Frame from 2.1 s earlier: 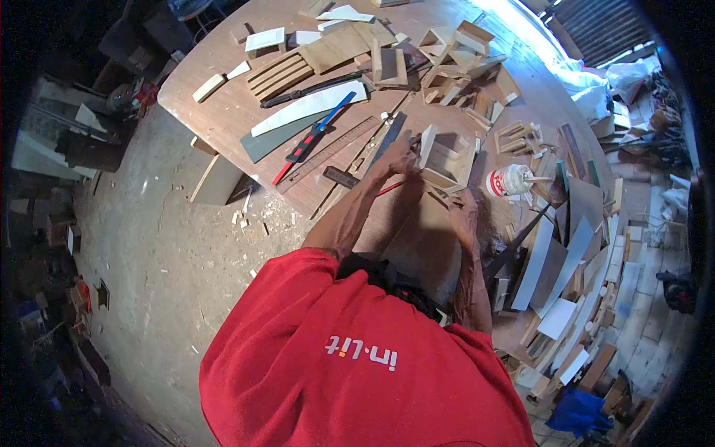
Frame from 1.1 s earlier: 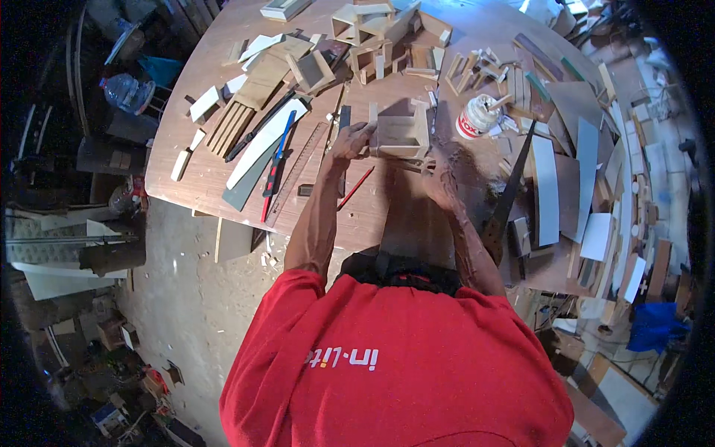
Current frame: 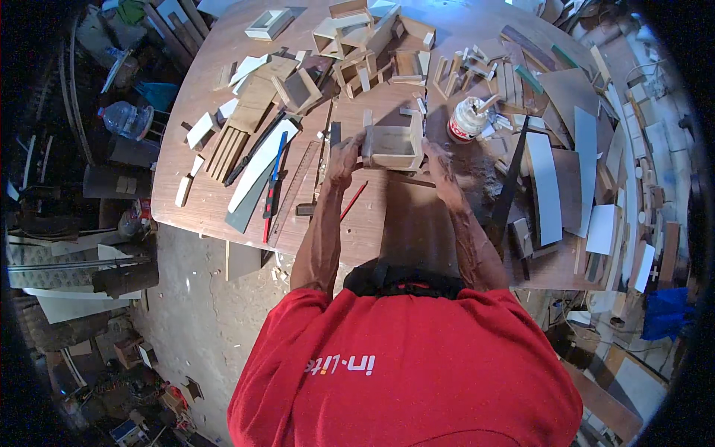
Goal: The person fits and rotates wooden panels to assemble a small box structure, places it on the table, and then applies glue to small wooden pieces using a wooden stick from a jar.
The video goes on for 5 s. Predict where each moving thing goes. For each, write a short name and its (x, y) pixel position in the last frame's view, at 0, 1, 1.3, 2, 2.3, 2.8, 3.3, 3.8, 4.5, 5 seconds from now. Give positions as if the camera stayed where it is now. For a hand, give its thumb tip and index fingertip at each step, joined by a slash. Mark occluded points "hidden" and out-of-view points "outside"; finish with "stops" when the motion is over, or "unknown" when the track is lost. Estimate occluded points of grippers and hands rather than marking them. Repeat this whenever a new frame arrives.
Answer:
small wooden box with white side panel: (393, 144) (415, 160) (425, 168) (429, 183) (429, 183) (428, 171) (433, 163) (432, 161) (428, 161) (426, 164)
left hand: (359, 140)/(368, 134) (385, 188)/(379, 132) (396, 193)/(383, 140) (380, 179)/(392, 164) (379, 179)/(392, 165) (383, 171)/(390, 151) (405, 220)/(381, 130) (401, 214)/(366, 127) (398, 216)/(371, 132) (384, 196)/(369, 139)
right hand: (423, 162)/(421, 146) (445, 192)/(451, 157) (459, 190)/(463, 163) (467, 191)/(467, 167) (475, 173)/(465, 164) (480, 164)/(463, 156) (488, 157)/(468, 151) (486, 154)/(468, 148) (481, 155)/(465, 147) (473, 158)/(462, 150)

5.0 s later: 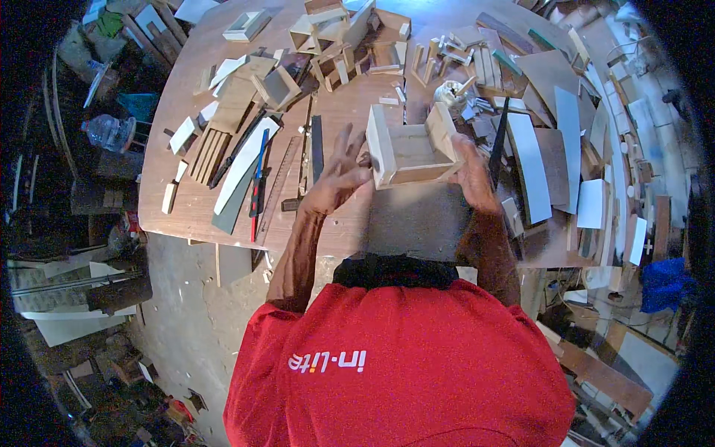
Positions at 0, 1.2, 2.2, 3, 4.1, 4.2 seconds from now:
small wooden box with white side panel: (412, 146) (407, 152) (422, 161) (427, 166) (415, 161) (417, 159)
left hand: (372, 179)/(355, 125) (372, 157)/(380, 146) (391, 169)/(369, 142) (375, 166)/(383, 156) (375, 151)/(377, 143) (375, 148)/(378, 139)
right hand: (460, 139)/(448, 133) (442, 144)/(437, 136) (463, 163)/(457, 158) (471, 156)/(462, 152) (461, 160)/(454, 154) (459, 156)/(451, 151)

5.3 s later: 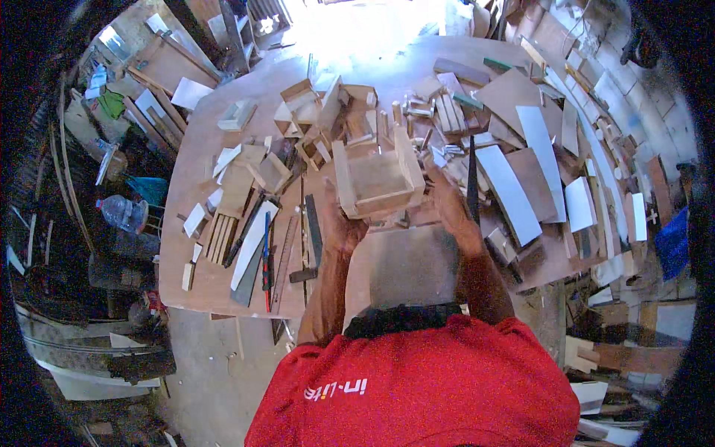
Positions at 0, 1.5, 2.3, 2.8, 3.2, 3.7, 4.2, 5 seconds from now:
small wooden box with white side panel: (378, 177) (367, 193) (372, 194) (372, 185) (377, 183) (373, 169) (380, 165) (386, 170)
left hand: (323, 180)/(359, 171) (314, 203)/(343, 197) (322, 203)/(351, 194) (325, 196)/(353, 187) (327, 191)/(354, 181) (324, 177)/(357, 163) (332, 175)/(360, 159) (325, 186)/(370, 169)
right hand: (428, 167)/(416, 171) (428, 170)/(414, 163) (431, 168)/(417, 164) (427, 173)/(415, 157) (427, 183)/(420, 168) (423, 193)/(425, 171) (428, 181)/(428, 163) (454, 170)/(432, 157)

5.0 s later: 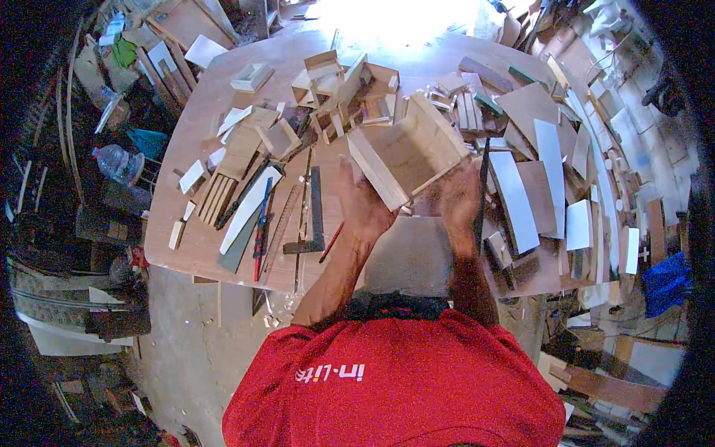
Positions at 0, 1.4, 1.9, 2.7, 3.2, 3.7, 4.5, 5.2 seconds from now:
small wooden box with white side panel: (407, 151) (385, 169) (379, 166) (377, 172) (382, 172) (402, 170) (390, 191) (394, 205)
left hand: (343, 155)/(390, 147) (348, 188)/(369, 192) (342, 183)/(369, 184) (345, 192)/(371, 195) (345, 188)/(369, 192) (387, 193)/(393, 188) (389, 208)/(393, 199) (394, 218)/(397, 209)
right hand: (473, 164)/(452, 147) (456, 211)/(442, 172) (433, 226)/(427, 205) (453, 201)/(446, 167) (451, 215)/(454, 187) (448, 205)/(438, 197) (454, 204)/(449, 193) (435, 177)/(419, 162)

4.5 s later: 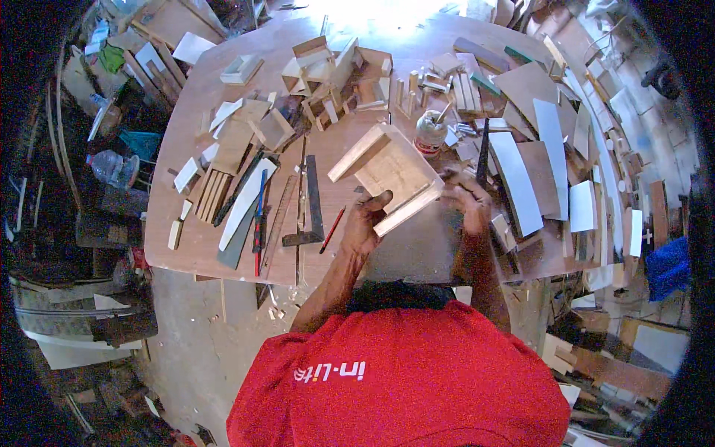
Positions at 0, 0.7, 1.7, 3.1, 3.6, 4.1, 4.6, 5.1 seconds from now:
small wooden box with white side panel: (388, 177) (393, 192) (403, 181) (382, 166) (398, 177) (399, 186) (409, 190) (412, 213)
left hand: (387, 195)/(392, 185) (394, 204)/(396, 195) (397, 202)/(398, 194) (388, 197)/(381, 184) (381, 205)/(395, 201) (382, 209)/(405, 202) (394, 234)/(411, 220) (372, 254)/(379, 240)
right hand: (454, 188)/(449, 176) (434, 162)/(417, 146) (454, 183)/(450, 175) (432, 191)/(434, 177) (457, 216)/(439, 189) (424, 227)/(426, 173) (431, 225)/(434, 171) (431, 240)/(453, 160)

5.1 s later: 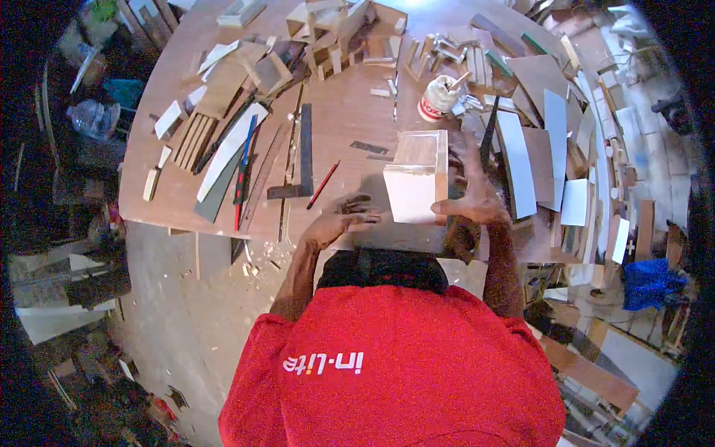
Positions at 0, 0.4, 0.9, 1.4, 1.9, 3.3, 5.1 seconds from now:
small wooden box with white side panel: (418, 177) (401, 190) (400, 195) (416, 190) (417, 189) (414, 192) (430, 194)
left hand: (366, 215)/(372, 201) (369, 221)/(372, 210) (369, 221)/(367, 208) (407, 207)/(394, 165) (412, 211)/(405, 146) (405, 224)/(406, 152) (376, 194)/(382, 175)
right hand: (435, 208)/(467, 129) (415, 218)/(429, 146) (403, 210)/(424, 149) (476, 208)/(493, 185) (485, 242)/(489, 226) (471, 240)/(470, 228) (491, 178)/(484, 164)

